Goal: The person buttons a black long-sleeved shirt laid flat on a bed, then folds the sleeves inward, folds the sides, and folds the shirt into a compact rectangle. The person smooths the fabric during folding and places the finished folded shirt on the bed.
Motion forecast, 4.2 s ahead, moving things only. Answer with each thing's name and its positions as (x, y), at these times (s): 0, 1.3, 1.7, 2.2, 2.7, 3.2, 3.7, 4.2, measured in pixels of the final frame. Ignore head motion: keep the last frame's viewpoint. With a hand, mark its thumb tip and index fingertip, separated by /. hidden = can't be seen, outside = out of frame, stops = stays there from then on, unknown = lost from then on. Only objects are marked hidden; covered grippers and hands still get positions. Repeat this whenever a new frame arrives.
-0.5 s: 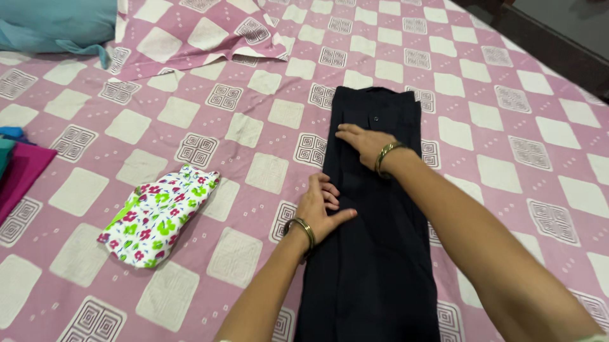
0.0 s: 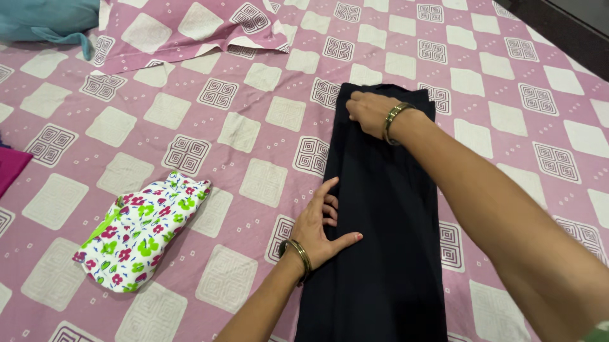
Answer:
black long-sleeved shirt: (381, 223) (372, 308) (375, 321) (381, 233) (383, 194) (380, 191) outside outside
left hand: (360, 240)/(334, 179) outside outside (364, 242)/(355, 200) (358, 195)/(357, 152) (348, 198)/(351, 165) (252, 254)/(323, 255) outside
right hand: (355, 119)/(358, 119) outside/(332, 330) outside/(387, 309) (371, 211)/(388, 173) (385, 126)/(395, 76) (394, 109)/(402, 89) (414, 325)/(414, 289) outside

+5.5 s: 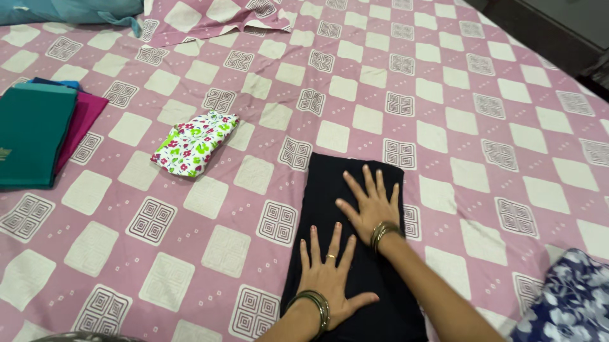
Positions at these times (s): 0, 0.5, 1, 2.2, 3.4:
black long-sleeved shirt: (354, 242) (352, 229) (341, 145) (323, 207) (337, 206)
left hand: (375, 296)/(349, 235) (375, 320)/(383, 281) (295, 204)/(300, 175) (304, 204)/(295, 175) (289, 253)/(301, 240)
right hand: (339, 203)/(348, 174) (358, 180)/(359, 157) (386, 240)/(350, 219) (329, 231)/(335, 199) (366, 256)/(363, 246)

